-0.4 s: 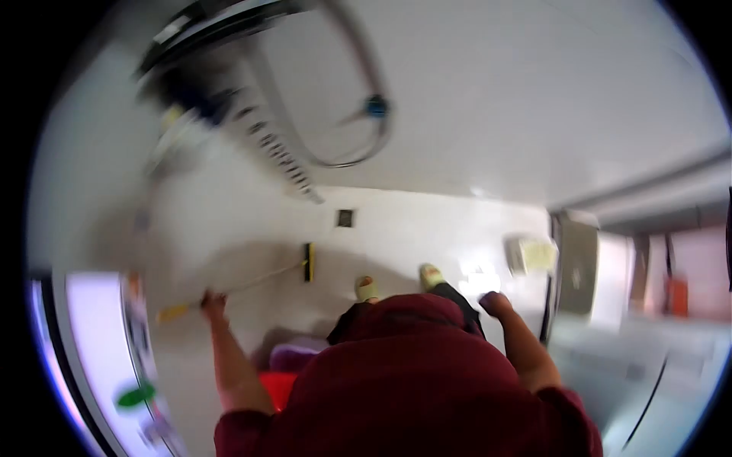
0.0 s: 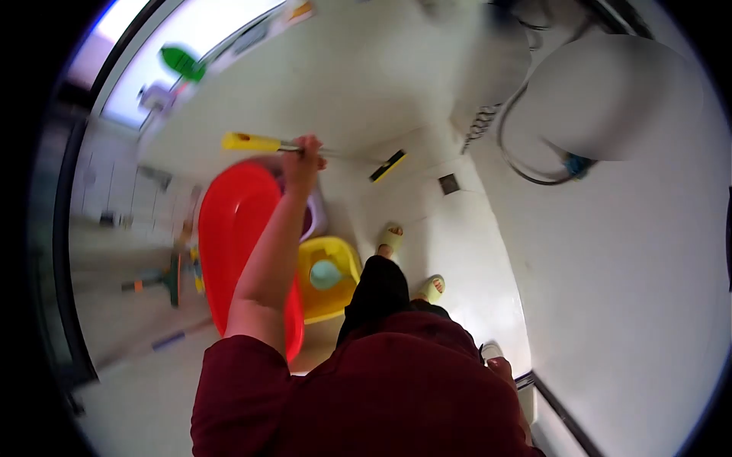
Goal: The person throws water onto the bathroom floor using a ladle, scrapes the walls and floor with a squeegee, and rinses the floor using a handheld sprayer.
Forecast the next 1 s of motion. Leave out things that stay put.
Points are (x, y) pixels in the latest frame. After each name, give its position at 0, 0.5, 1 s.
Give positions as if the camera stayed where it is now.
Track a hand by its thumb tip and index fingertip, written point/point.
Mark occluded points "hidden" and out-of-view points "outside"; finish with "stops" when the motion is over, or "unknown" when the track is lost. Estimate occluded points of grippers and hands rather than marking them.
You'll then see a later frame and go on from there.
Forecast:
yellow-handled floor squeegee: (326, 153) (321, 304) (294, 424)
left hand: (312, 138)/(316, 147) (323, 298)/(325, 305) (290, 419)/(294, 423)
right hand: (488, 362)/(488, 365) (491, 301)/(491, 301) (428, 339)/(433, 337)

